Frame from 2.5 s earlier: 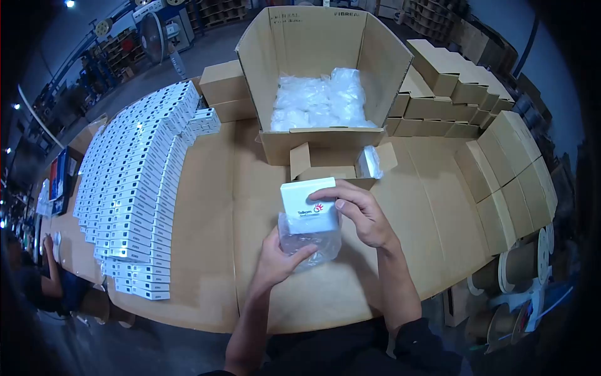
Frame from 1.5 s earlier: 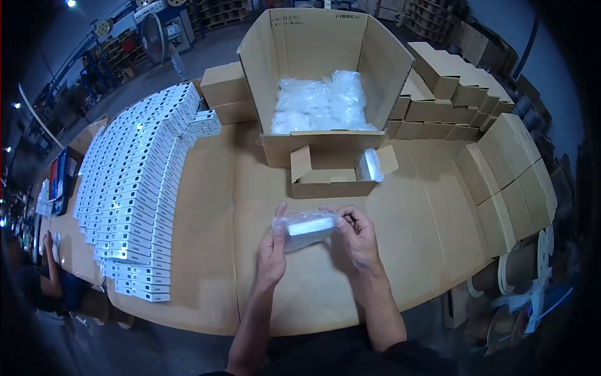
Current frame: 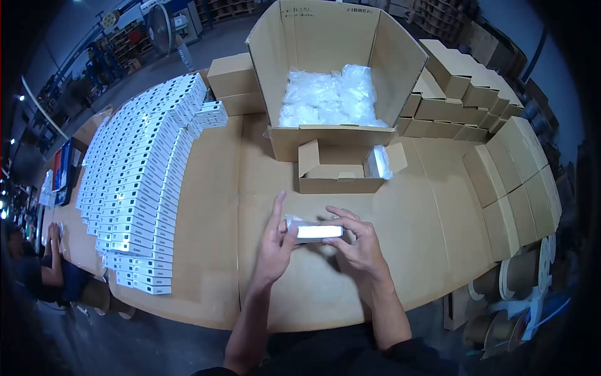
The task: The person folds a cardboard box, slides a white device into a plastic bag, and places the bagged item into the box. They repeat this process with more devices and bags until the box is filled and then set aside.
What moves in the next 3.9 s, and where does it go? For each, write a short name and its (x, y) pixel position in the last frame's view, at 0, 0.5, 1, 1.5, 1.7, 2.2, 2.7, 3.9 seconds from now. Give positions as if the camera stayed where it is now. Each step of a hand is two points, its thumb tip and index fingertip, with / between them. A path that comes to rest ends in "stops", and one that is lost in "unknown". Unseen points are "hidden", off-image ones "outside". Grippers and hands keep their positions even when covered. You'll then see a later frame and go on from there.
white device with red logo: (316, 232) (316, 231) (376, 159) (373, 155) (373, 158) (372, 161) stops
clear plastic bag: (314, 230) (314, 231) (375, 156) (372, 154) (372, 156) (372, 160) stops
white device with red logo: (210, 107) (210, 107) (210, 107) (210, 107) (210, 107) (210, 107) (210, 107) (220, 128)
left hand: (296, 226)/(283, 197) (308, 239)/(311, 225) (303, 213)/(299, 180) (304, 213)/(304, 179) (305, 214)/(304, 180) (306, 215)/(304, 179) (221, 165)/(213, 151) (213, 151)/(209, 132)
right hand: (325, 242)/(324, 225) (336, 241)/(331, 229) (387, 177)/(393, 173) (377, 167)/(383, 163) (375, 166)/(381, 166) (376, 171)/(379, 168) (249, 170)/(244, 152) (214, 129)/(209, 118)

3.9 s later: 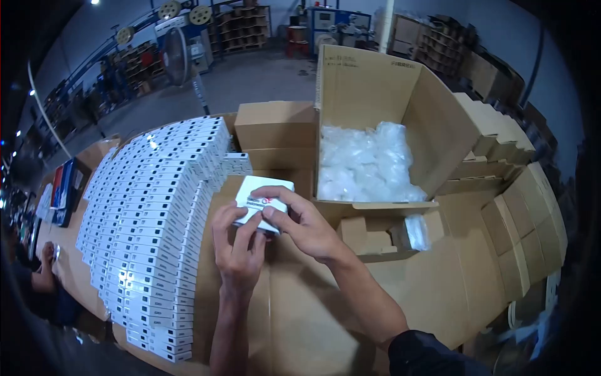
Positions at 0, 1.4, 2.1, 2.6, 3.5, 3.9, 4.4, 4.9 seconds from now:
white device with red logo: (264, 202) (420, 160) (412, 286) (416, 304) (404, 297) (388, 306) (396, 304) (399, 292)
clear plastic bag: hidden (407, 171) (389, 293) (384, 321) (383, 319) (379, 329) (368, 321) (367, 304)
left hand: (256, 230)/(257, 213) (400, 166)/(396, 162) (386, 301)/(381, 296) (380, 317)/(372, 314) (383, 310)/(377, 311) (386, 312)/(387, 290) (360, 287)/(353, 270) (356, 296)/(347, 293)
right hand: (264, 210)/(255, 194) (420, 178)/(423, 172) (395, 305)/(395, 298) (399, 330)/(401, 324) (392, 319)/(395, 312) (384, 327)/(385, 319) (394, 323)/(395, 320) (384, 314)/(388, 310)

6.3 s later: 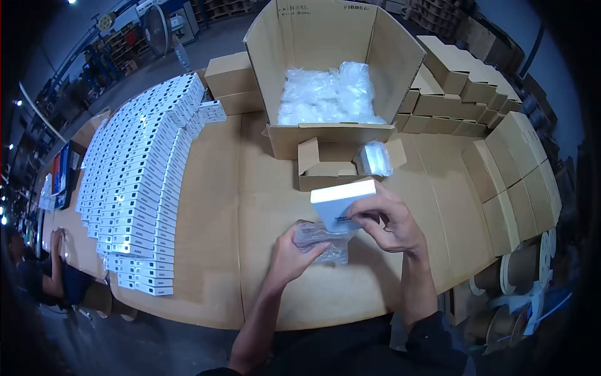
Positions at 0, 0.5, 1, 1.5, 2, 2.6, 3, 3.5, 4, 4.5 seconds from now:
white device with red logo: (344, 205) (313, 210) (310, 212) (297, 206) (301, 229) (308, 224) (307, 224) (307, 231) (314, 226) (360, 166)
clear plastic bag: (322, 243) (323, 248) (312, 251) (302, 243) (301, 229) (307, 223) (307, 222) (305, 229) (312, 226) (359, 164)
left hand: (328, 244)/(318, 231) (326, 246)/(316, 229) (289, 226)/(300, 216) (277, 219)/(288, 207) (268, 216)/(278, 198) (293, 225)/(297, 212) (283, 218)/(294, 218) (274, 218)/(289, 223) (303, 235)/(305, 220) (304, 214)/(298, 180)
right hand: (360, 221)/(348, 216) (331, 215)/(311, 210) (331, 220)/(317, 194) (329, 225)/(329, 218) (330, 223)/(330, 219) (317, 229)/(317, 213) (348, 204)/(342, 201) (319, 239)/(315, 222) (330, 234)/(326, 214) (378, 184)/(386, 180)

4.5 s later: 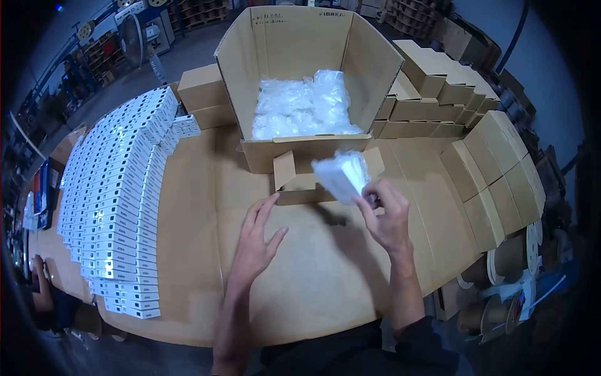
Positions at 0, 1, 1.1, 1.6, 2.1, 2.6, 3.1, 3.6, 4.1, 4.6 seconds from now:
white device with red logo: (185, 122) (185, 122) (185, 122) (185, 122) (185, 122) (189, 129) (176, 149) (330, 94) (357, 76) (328, 75)
clear plastic bag: hidden hidden hidden hidden hidden hidden hidden hidden (337, 124) (307, 93)
left hand: (283, 230)/(275, 197) (285, 223)/(282, 189) (286, 222)/(282, 189) (250, 222)/(241, 189) (181, 139)/(179, 122) (184, 134)/(186, 123) (177, 170)/(172, 161) (295, 123)/(296, 114) (340, 117)/(345, 112) (296, 73)/(298, 69)
right hand: (357, 197)/(365, 193) (340, 177)/(347, 177) (341, 175)/(347, 178) (327, 201)/(341, 173) (200, 158)/(197, 136) (209, 116)/(199, 83) (181, 160)/(188, 128) (331, 106)/(318, 102) (354, 80)/(346, 72) (319, 77)/(321, 91)

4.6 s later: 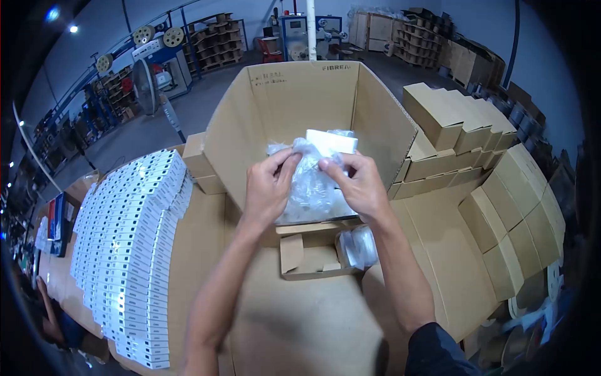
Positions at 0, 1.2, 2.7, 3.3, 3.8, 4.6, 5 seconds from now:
white device with red logo: (332, 150) (350, 304) (344, 318) (352, 301) (304, 315) (296, 312) (295, 310)
clear plastic bag: (309, 179) (311, 347) (303, 322) (309, 332) (302, 334) (296, 335) (295, 328)
left hand: (295, 157)/(298, 148) (297, 346)/(300, 334) (271, 320)/(258, 298) (314, 343)/(297, 322) (309, 338)/(291, 315) (277, 321)/(283, 307) (264, 318)/(281, 309)
right hand: (320, 161)/(325, 174) (351, 323)/(337, 320) (330, 338)/(333, 334) (359, 316)/(358, 310) (308, 337)/(309, 328) (318, 317)/(309, 301) (320, 316)/(319, 312)

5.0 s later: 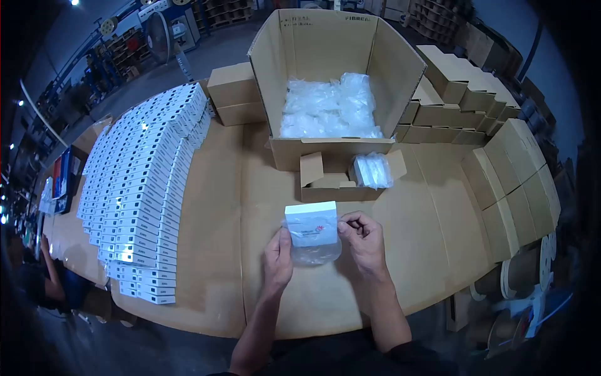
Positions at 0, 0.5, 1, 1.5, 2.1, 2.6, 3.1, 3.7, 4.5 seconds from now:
white device with red logo: (312, 225) (313, 233) (313, 237) (310, 242) (327, 237) (390, 184) (359, 162) (356, 169) (354, 170)
clear plastic bag: (313, 241) (312, 233) (312, 235) (310, 241) (324, 237) (388, 180) (358, 158) (356, 167) (354, 169)
left hand: (282, 231)/(298, 224) (285, 232)/(295, 214) (292, 230)/(298, 227) (279, 227)/(288, 230) (323, 242)/(326, 224) (355, 203)/(349, 178) (336, 218)/(347, 191) (339, 223)/(350, 195) (333, 222)/(344, 195)
right hand: (339, 224)/(337, 221) (344, 221)/(344, 221) (344, 228)/(344, 217) (324, 248)/(321, 234) (347, 248)/(347, 237) (401, 199)/(408, 194) (365, 178)/(370, 175) (359, 179)/(364, 177) (360, 184)/(365, 170)

